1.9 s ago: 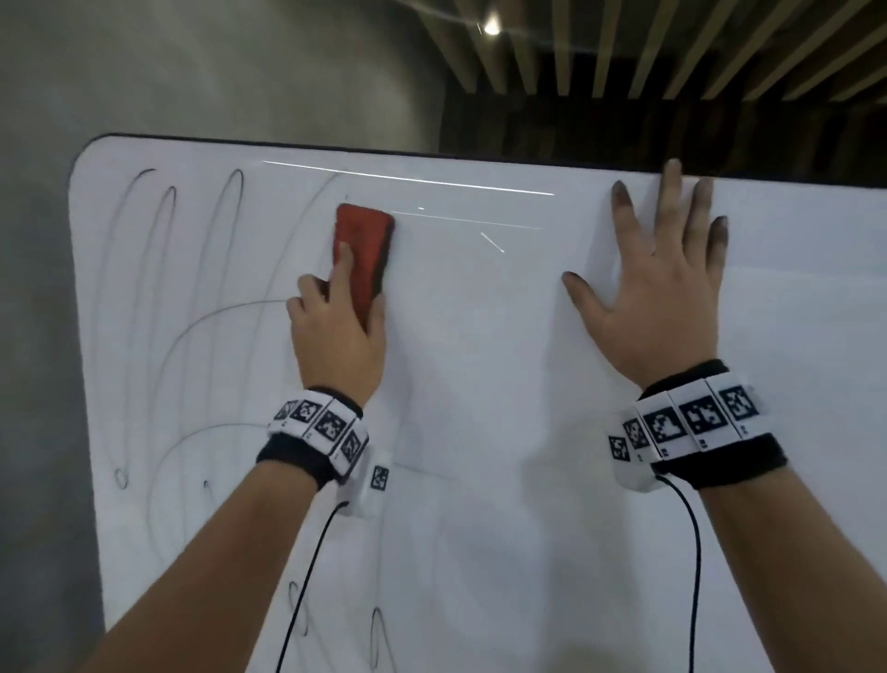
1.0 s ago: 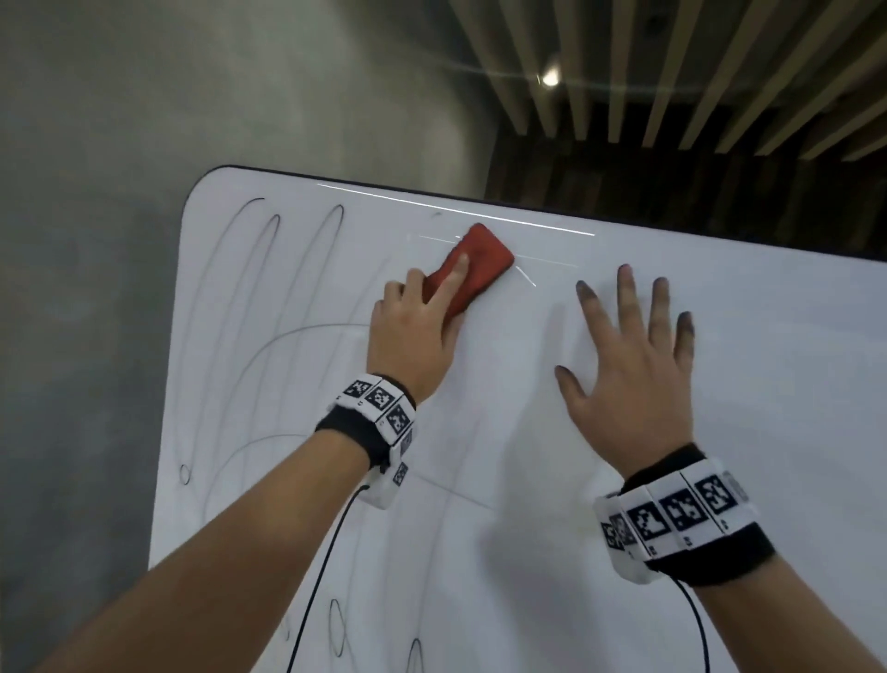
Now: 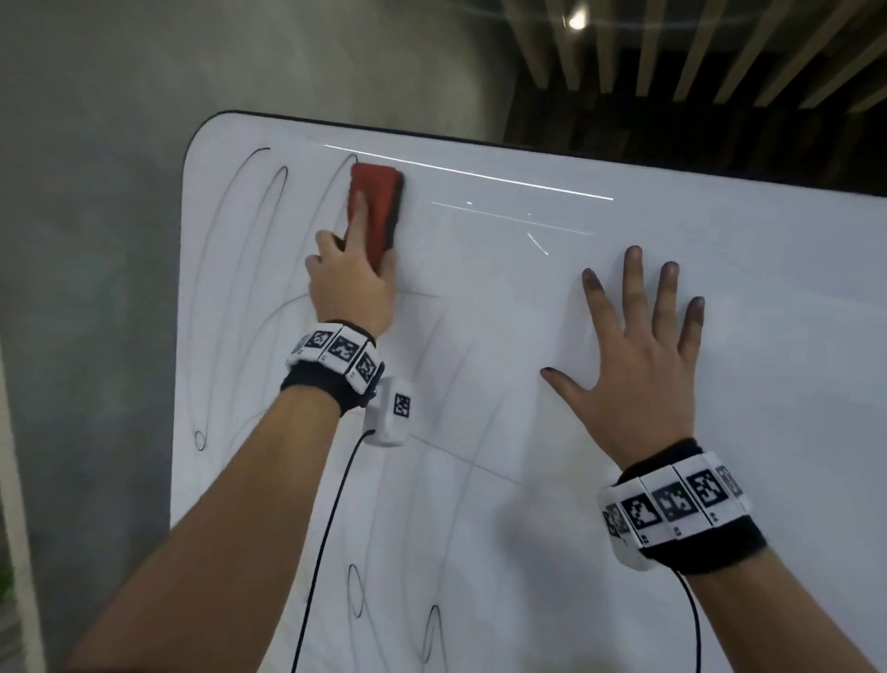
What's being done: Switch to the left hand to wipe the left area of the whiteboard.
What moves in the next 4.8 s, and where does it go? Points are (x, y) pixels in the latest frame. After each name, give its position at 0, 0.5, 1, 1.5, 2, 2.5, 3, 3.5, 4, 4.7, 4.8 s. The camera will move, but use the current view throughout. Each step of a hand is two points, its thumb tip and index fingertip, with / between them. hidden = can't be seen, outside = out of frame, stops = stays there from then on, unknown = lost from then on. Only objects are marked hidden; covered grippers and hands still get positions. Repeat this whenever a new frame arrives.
red whiteboard eraser: (373, 215) (408, 336) (514, 559) (502, 530) (463, 444) outside outside outside (435, 626) (434, 520) (491, 486)
left hand: (390, 250)/(360, 195) (408, 375)/(399, 319) (499, 605)/(521, 554) (516, 567)/(488, 512) (482, 476)/(444, 428) outside/(476, 665) outside outside (465, 642)/(419, 617) (462, 540)/(419, 504) (503, 518)/(484, 469)
right hand: (549, 364)/(601, 273) (569, 401)/(601, 306) (596, 503)/(618, 415) (619, 556)/(636, 473) (631, 585)/(641, 508) (637, 623)/(642, 550) (630, 669)/(630, 601) outside/(627, 637) outside/(620, 640) (603, 587)/(597, 528) (605, 536)/(606, 475)

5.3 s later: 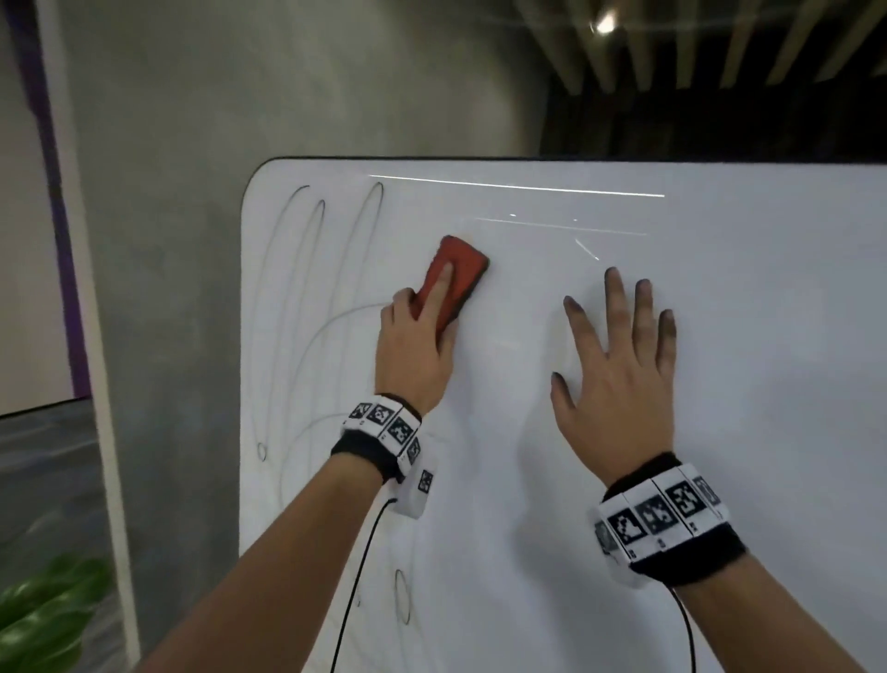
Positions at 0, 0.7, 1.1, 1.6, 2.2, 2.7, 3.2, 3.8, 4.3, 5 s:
red whiteboard eraser: (449, 284) (395, 206) (271, 227) (271, 224) (247, 291) (253, 313) (261, 386) (335, 282) (386, 279) (329, 296)
left hand: (451, 320)/(440, 267) (402, 240)/(381, 191) (290, 244)/(258, 218) (291, 242)/(262, 211) (267, 301)/(233, 283) (273, 324)/(240, 301) (278, 391)/(245, 380) (348, 306)/(325, 266) (390, 307)/(378, 261) (345, 321)/(321, 281)
right hand: (564, 376)/(580, 302) (479, 327)/(491, 258) (472, 343)/(478, 266) (453, 341)/(473, 264) (449, 347)/(467, 276) (446, 346)/(465, 281) (449, 354)/(462, 287) (445, 356)/(460, 297) (450, 369)/(465, 303) (455, 393)/(493, 311)

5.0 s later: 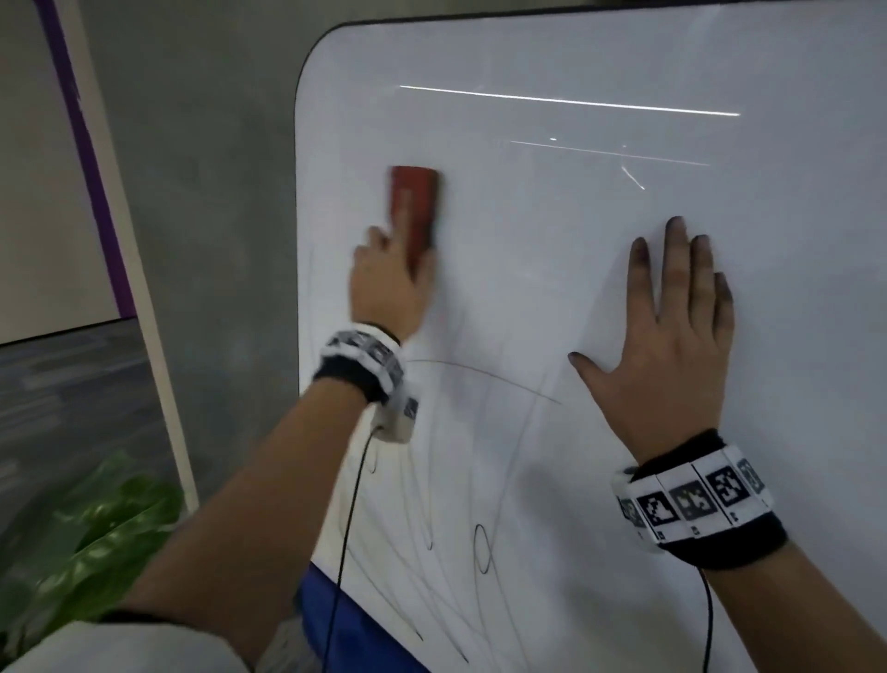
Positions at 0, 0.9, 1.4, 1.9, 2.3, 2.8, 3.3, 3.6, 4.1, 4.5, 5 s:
red whiteboard eraser: (412, 218) (306, 302) (348, 327) (460, 376) (486, 390) (568, 451) (454, 485) (490, 595) (558, 373) (532, 577) outside
left hand: (431, 252)/(401, 198) (323, 309)/(286, 292) (368, 339)/(332, 310) (475, 402)/(447, 355) (509, 418)/(473, 372) (584, 485)/(557, 431) (477, 493)/(434, 473) (512, 595)/(467, 586) (593, 401)/(539, 348) (564, 588)/(510, 554) outside
right hand: (580, 350)/(659, 243) (581, 360)/(636, 263) (572, 361)/(621, 274) (573, 366)/(616, 284) (620, 434)/(633, 361) (672, 480)/(688, 413) (673, 515)/(689, 444) (683, 542)/(689, 470) (678, 545)/(688, 474) (679, 557)/(684, 486) (671, 629)/(663, 561)

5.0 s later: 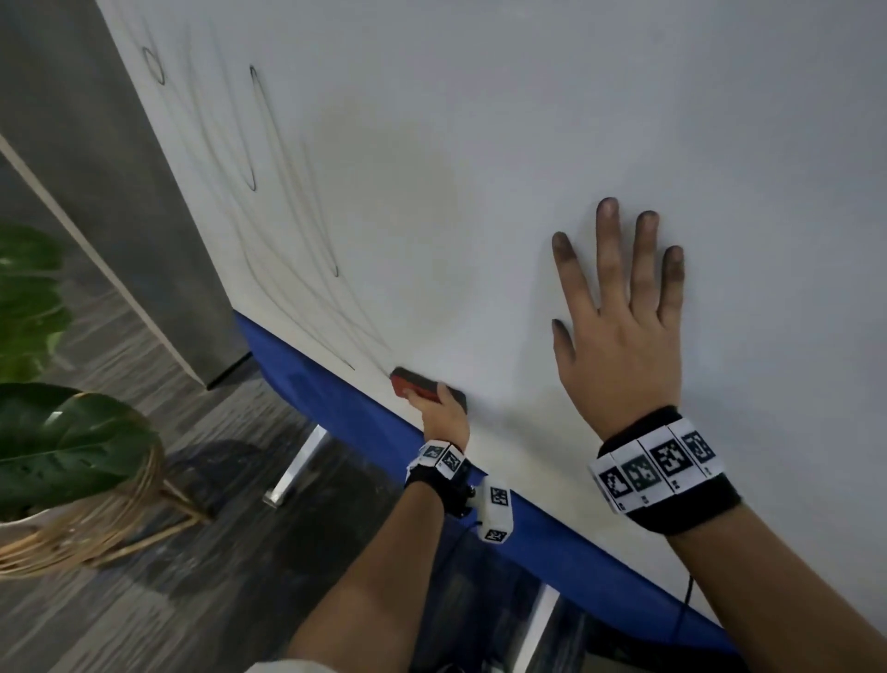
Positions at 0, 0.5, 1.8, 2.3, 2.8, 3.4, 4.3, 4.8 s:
red whiteboard eraser: (427, 391) (405, 404) (305, 193) (252, 39) outside (112, 27) (203, 118) (256, 248)
left hand: (440, 383)/(405, 387) (404, 383)/(378, 396) (335, 201)/(284, 179) (294, 73)/(225, 14) (272, 30)/outside (149, 40)/(86, 6) (226, 130)/(178, 114) (265, 240)/(236, 245)
right hand: (573, 311)/(575, 227) (560, 332)/(557, 260) (462, 274)/(456, 208) (392, 67)/outside (366, 26)/outside (316, 51)/outside (321, 110)/outside (361, 155)/(311, 58)

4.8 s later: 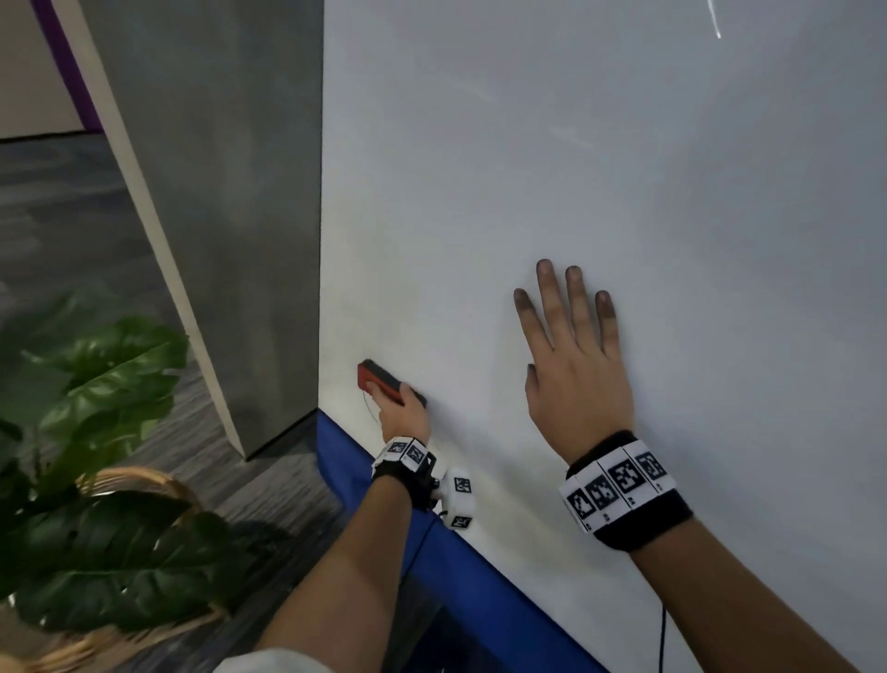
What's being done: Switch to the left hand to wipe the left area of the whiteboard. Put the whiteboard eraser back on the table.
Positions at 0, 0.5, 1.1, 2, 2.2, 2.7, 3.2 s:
red whiteboard eraser: (389, 386) (375, 419) (394, 365) (534, 308) (635, 269) outside outside
left hand: (402, 383)/(368, 378) (388, 416)/(357, 411) (410, 367)/(374, 358) (566, 336)/(509, 281) (671, 337)/(592, 240) outside outside
right hand: (552, 361)/(533, 287) (532, 377)/(520, 305) (537, 422)/(521, 358) (582, 499)/(587, 425) (671, 483)/(694, 420) outside outside

